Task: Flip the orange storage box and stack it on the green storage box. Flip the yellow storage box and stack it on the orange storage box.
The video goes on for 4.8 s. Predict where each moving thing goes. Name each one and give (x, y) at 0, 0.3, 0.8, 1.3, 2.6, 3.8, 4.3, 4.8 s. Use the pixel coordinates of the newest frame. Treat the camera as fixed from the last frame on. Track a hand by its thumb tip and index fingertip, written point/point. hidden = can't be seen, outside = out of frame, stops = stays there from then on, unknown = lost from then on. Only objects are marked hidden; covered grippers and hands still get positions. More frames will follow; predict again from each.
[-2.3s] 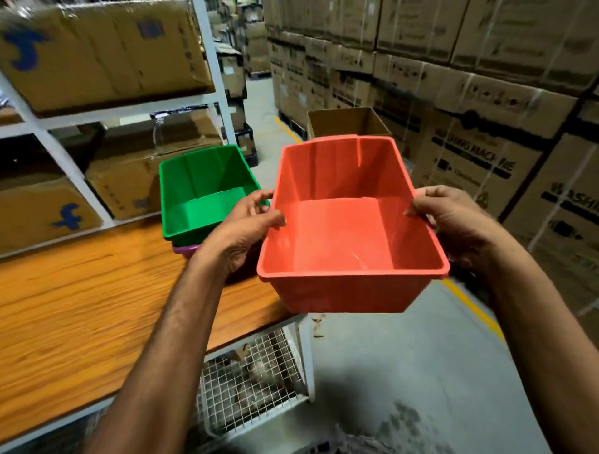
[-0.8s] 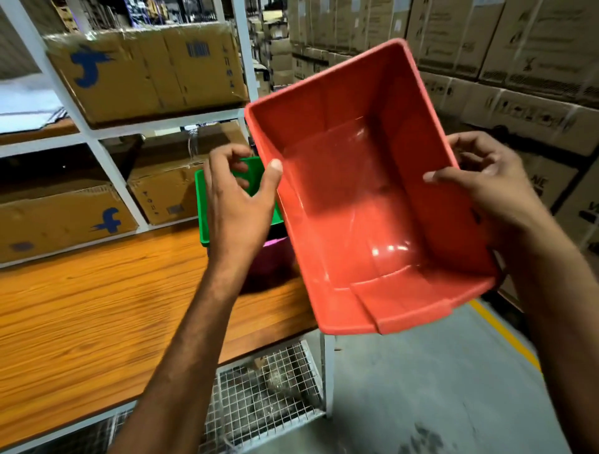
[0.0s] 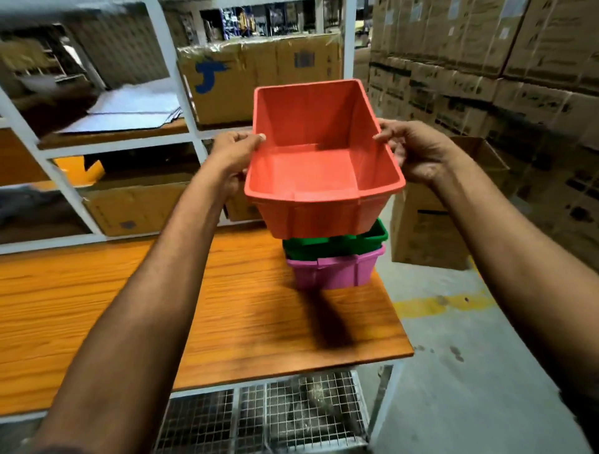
orange storage box: (321, 161) (324, 166) (327, 191) (329, 198) (330, 199) hidden hidden hidden
left hand: (264, 138)/(268, 141) (273, 143)/(275, 149) (279, 178)/(282, 181) (284, 196)/(285, 197) (271, 303)/(254, 282) outside outside outside
right hand: (377, 146)/(363, 128) (375, 152)/(365, 137) (368, 181)/(366, 169) (364, 194)/(362, 188) (317, 303)/(307, 279) outside outside outside

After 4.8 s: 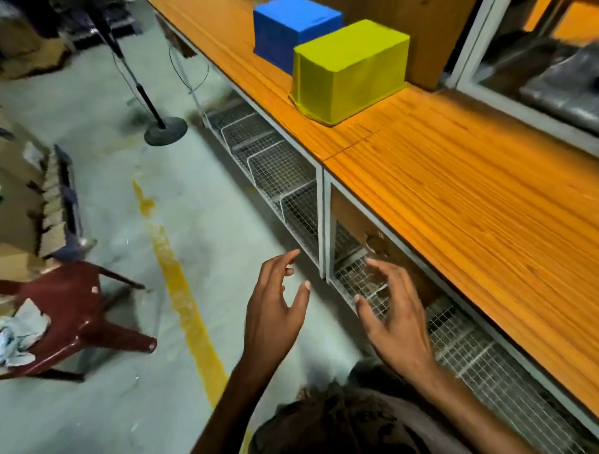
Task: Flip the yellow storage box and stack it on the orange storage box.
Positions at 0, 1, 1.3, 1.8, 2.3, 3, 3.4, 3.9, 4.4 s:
yellow storage box: (350, 70) (350, 70) (347, 79) (364, 33) (368, 61) (375, 34) (375, 66) (356, 82) (342, 121)
left hand: (303, 276)/(298, 244) (288, 86)/(285, 67) (293, 93)/(297, 76) (298, 16)/(306, 2) (325, 26)/(329, 11) (331, 37)/(339, 25) (319, 32)/(335, 15) (308, 32)/outside (335, 48)/(349, 54)
right hand: (357, 290)/(365, 253) (318, 98)/(340, 84) (314, 102)/(339, 86) (330, 40)/(363, 14) (358, 49)/(384, 17) outside (367, 31)/outside (342, 78)/(371, 59) (327, 71)/(351, 85)

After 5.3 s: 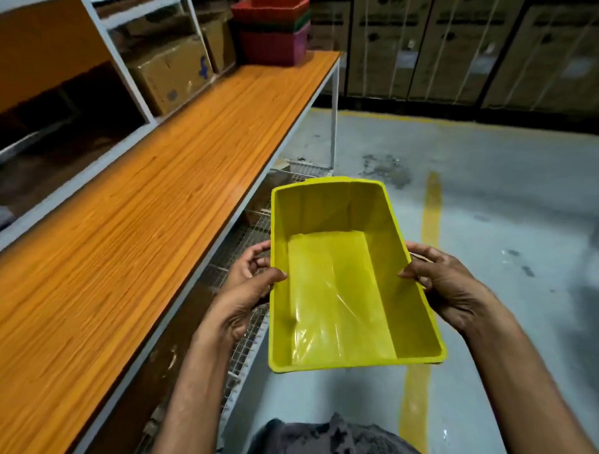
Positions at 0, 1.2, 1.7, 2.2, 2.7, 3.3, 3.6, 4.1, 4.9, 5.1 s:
yellow storage box: (346, 278) (419, 114) (412, 73) (385, 45) (362, 16) outside outside outside (257, 13) (255, 17)
left hand: (283, 276)/(276, 244) (390, 94)/(389, 78) (390, 46)/(387, 38) (365, 22)/(363, 16) outside outside outside outside outside outside
right hand: (401, 277)/(395, 247) (454, 105)/(458, 88) (443, 46)/(440, 37) (409, 16)/(406, 12) outside outside outside outside outside outside

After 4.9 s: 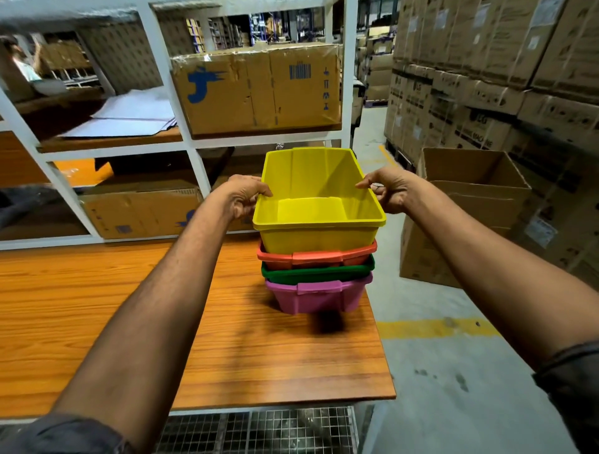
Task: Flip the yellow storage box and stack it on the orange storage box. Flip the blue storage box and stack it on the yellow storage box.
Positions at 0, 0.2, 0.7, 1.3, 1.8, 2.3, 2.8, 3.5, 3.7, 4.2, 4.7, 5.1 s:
left hand: (269, 199)/(274, 188) (270, 205)/(270, 196) (262, 190)/(252, 178) (264, 372)/(248, 343) outside outside outside outside outside outside outside outside
right hand: (359, 193)/(356, 187) (355, 198)/(353, 194) (373, 185)/(376, 174) (319, 365)/(318, 342) outside outside outside outside outside outside outside outside

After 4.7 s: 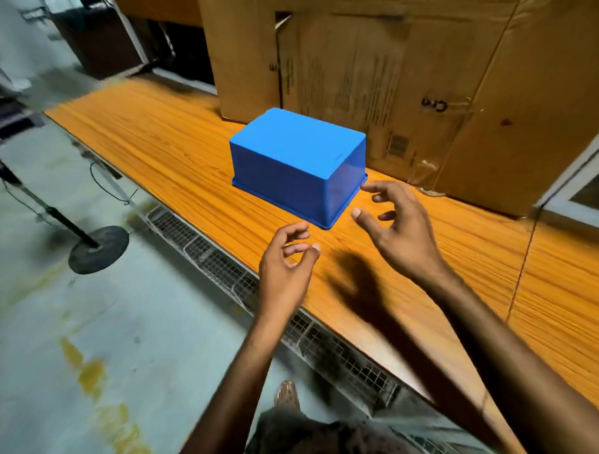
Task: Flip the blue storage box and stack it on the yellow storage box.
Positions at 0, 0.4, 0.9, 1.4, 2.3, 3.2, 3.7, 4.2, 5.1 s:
blue storage box: (299, 166) (301, 169) (296, 177) (299, 151) (304, 191) (340, 160) (329, 198) (392, 261) outside
left hand: (314, 248)/(307, 227) (286, 174)/(274, 167) (274, 176)/(260, 169) (226, 147)/(221, 138) (237, 183)/(233, 170) (269, 131)/(269, 92) (277, 206)/(272, 183) (324, 237)/(323, 210) unknown
right hand: (356, 211)/(363, 188) (327, 135)/(336, 117) (328, 149)/(333, 150) (334, 151)/(331, 114) (335, 195)/(337, 160) (375, 183)/(394, 152) (354, 202)/(373, 149) (487, 279)/(493, 228) unknown

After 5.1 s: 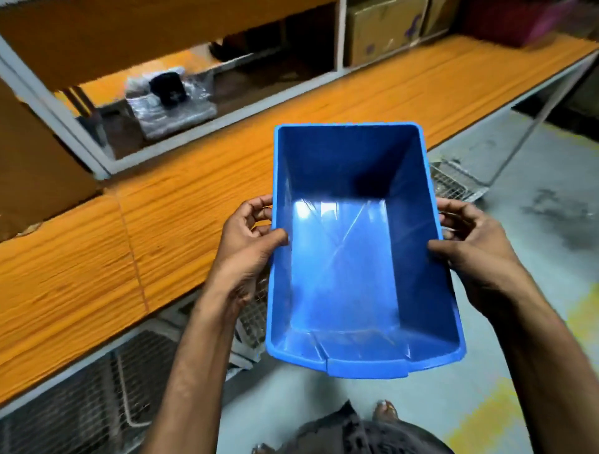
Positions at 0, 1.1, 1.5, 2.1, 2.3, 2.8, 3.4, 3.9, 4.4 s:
blue storage box: (360, 253) outside outside outside outside outside outside outside outside
left hand: (300, 237)/(291, 200) outside outside outside outside outside outside outside outside
right hand: (442, 252)/(437, 208) outside outside outside outside outside outside outside outside

